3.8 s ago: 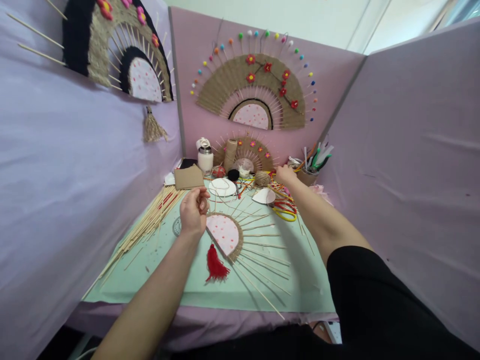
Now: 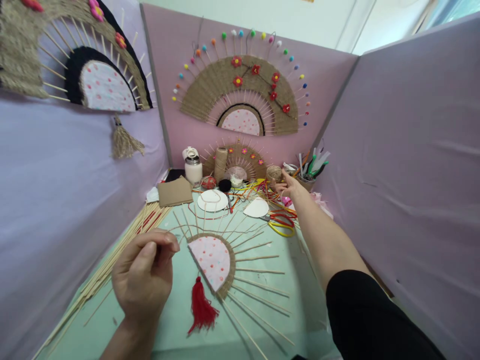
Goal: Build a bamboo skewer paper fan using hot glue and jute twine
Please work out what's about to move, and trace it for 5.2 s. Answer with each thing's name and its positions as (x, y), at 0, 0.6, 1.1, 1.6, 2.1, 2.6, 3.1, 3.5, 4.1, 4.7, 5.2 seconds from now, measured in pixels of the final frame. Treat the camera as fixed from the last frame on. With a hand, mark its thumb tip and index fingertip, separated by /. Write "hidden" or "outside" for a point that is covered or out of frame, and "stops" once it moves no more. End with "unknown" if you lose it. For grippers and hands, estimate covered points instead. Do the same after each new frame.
ball of jute twine: (275, 175) (272, 190) stops
strand of jute twine: (185, 238) (187, 238) (207, 230) (216, 235) (249, 275) (275, 274) (293, 273) (330, 313) (293, 290) (291, 299) (313, 315)
left hand: (157, 244)/(165, 246) (166, 236)/(175, 237) (192, 234)/(198, 237) (201, 241)/(210, 237) (241, 280)/(251, 264) (250, 279)/(250, 286) (248, 291)/(248, 296) (282, 341)/(290, 348) outside/(232, 332) (228, 299)/(234, 292) (235, 269)/(245, 275)
right hand: (282, 169)/(274, 177) (285, 160)/(282, 159) (314, 87)/(305, 87) (284, 170)/(289, 172) (251, 285)/(246, 265) (301, 272)/(298, 275) (335, 271)/(328, 268) (278, 357)/(263, 308) (296, 296)/(294, 303) (293, 292)/(292, 302) (349, 291)/(341, 296)

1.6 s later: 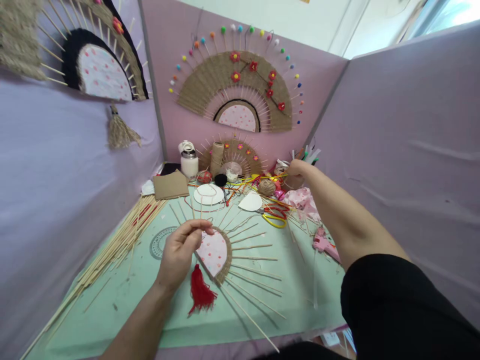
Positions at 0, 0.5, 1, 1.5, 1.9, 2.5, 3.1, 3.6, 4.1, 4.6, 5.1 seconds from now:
skewer fan with pink dotted center and red tassel: (215, 253) (215, 253) (215, 253) (215, 253) (215, 253) (215, 253) (217, 254) (214, 250) (208, 213) (206, 213) (209, 211)
strand of jute twine: (213, 225) (247, 258) (270, 257) (286, 256) (317, 286) (285, 271) (283, 279) (303, 290) (315, 276) (308, 273) (311, 278)
left hand: (201, 229)/(210, 225) (239, 262)/(248, 248) (247, 262)/(247, 269) (246, 271)/(245, 276) (276, 313)/(283, 319) (236, 344)/(231, 308) (226, 282)/(231, 275) (233, 255)/(242, 259) (238, 213)/(242, 217) (241, 217)/(241, 217) (245, 219)/(246, 219)
right hand: (278, 165)/(282, 167) (249, 266)/(244, 250) (293, 254)/(290, 257) (322, 253)/(316, 251) (272, 324)/(259, 286) (288, 276)/(286, 283) (286, 273)/(284, 282) (333, 268)/(326, 273) (283, 253)/(281, 255) (259, 237)/(257, 238) (259, 239)/(258, 239)

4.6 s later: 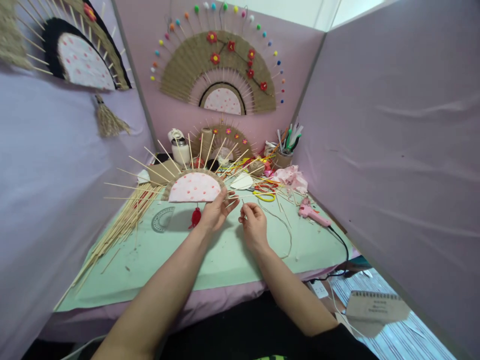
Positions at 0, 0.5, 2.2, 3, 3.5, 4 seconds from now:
strand of jute twine: (287, 228) (289, 231) (269, 270) (243, 245) stops
pink hot glue gun: (313, 214) (313, 214) hidden (261, 221) stops

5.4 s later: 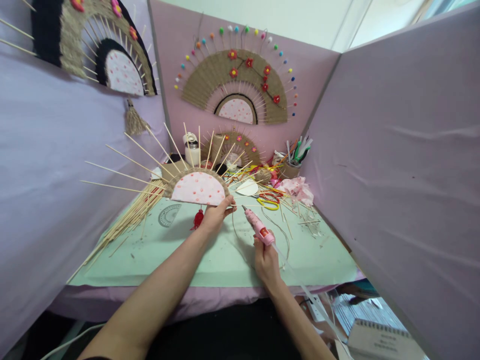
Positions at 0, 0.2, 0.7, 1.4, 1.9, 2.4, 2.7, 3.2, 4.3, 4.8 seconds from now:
strand of jute twine: (240, 244) (240, 244) (240, 244) (270, 265) (293, 241) stops
pink hot glue gun: (259, 227) (259, 227) (258, 227) (313, 216) (318, 225) stops
right hand: (258, 239)/(254, 231) (258, 238)/(255, 230) (257, 238)/(254, 229) (313, 220)/(314, 221) (253, 224)/(252, 218) (244, 217)/(243, 222) (245, 214)/(244, 219) (245, 213)/(246, 222) (246, 211)/(244, 216) (250, 217)/(253, 215)

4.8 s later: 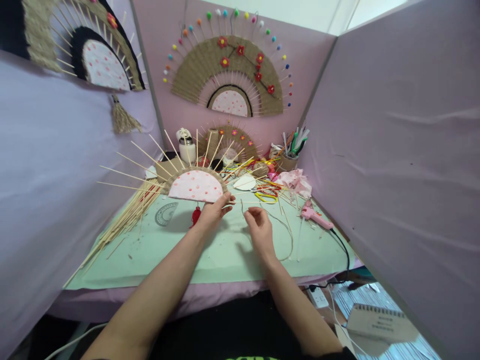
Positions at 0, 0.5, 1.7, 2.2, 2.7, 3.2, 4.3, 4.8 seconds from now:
skewer fan with pink dotted center and red tassel: (197, 185) (199, 186) (202, 185) (200, 186) (204, 186) stops
strand of jute twine: (289, 232) (289, 235) (285, 233) (257, 251) (288, 232) stops
left hand: (230, 192)/(230, 195) (232, 193)/(232, 197) (234, 195)/(233, 200) (231, 193)/(230, 199) (233, 195)/(232, 201) (237, 198)/(235, 203) (236, 198)/(234, 203) (239, 202)/(236, 206)
right hand: (247, 212)/(250, 211) (248, 206)/(246, 205) (245, 206)/(246, 209) (268, 214)/(268, 211) (240, 216)/(239, 212) (246, 208)/(243, 212) (257, 206)/(246, 209) (247, 213)/(253, 209)

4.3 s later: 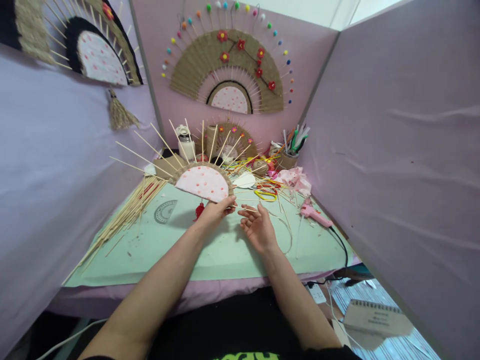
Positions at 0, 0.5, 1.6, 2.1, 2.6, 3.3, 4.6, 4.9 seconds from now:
skewer fan with pink dotted center and red tassel: (204, 182) (207, 183) (209, 184) (208, 183) (208, 182) (210, 183) (217, 186) (213, 185)
strand of jute twine: (288, 230) (288, 229) (288, 230) (256, 227) (261, 210) (270, 212) stops
left hand: (235, 196)/(233, 200) (239, 199)/(236, 203) (239, 203)/(243, 207) (238, 203)/(244, 209) (238, 202)/(243, 210) (240, 203)/(244, 208) (242, 210)/(249, 210) (243, 207)/(246, 212)
right hand: (256, 203)/(245, 206) (247, 210)/(252, 206) (261, 213)/(260, 210) (261, 218)/(266, 210) (264, 216)/(263, 219) (280, 220)/(282, 225) (284, 216)/(283, 216) (283, 220)/(281, 217)

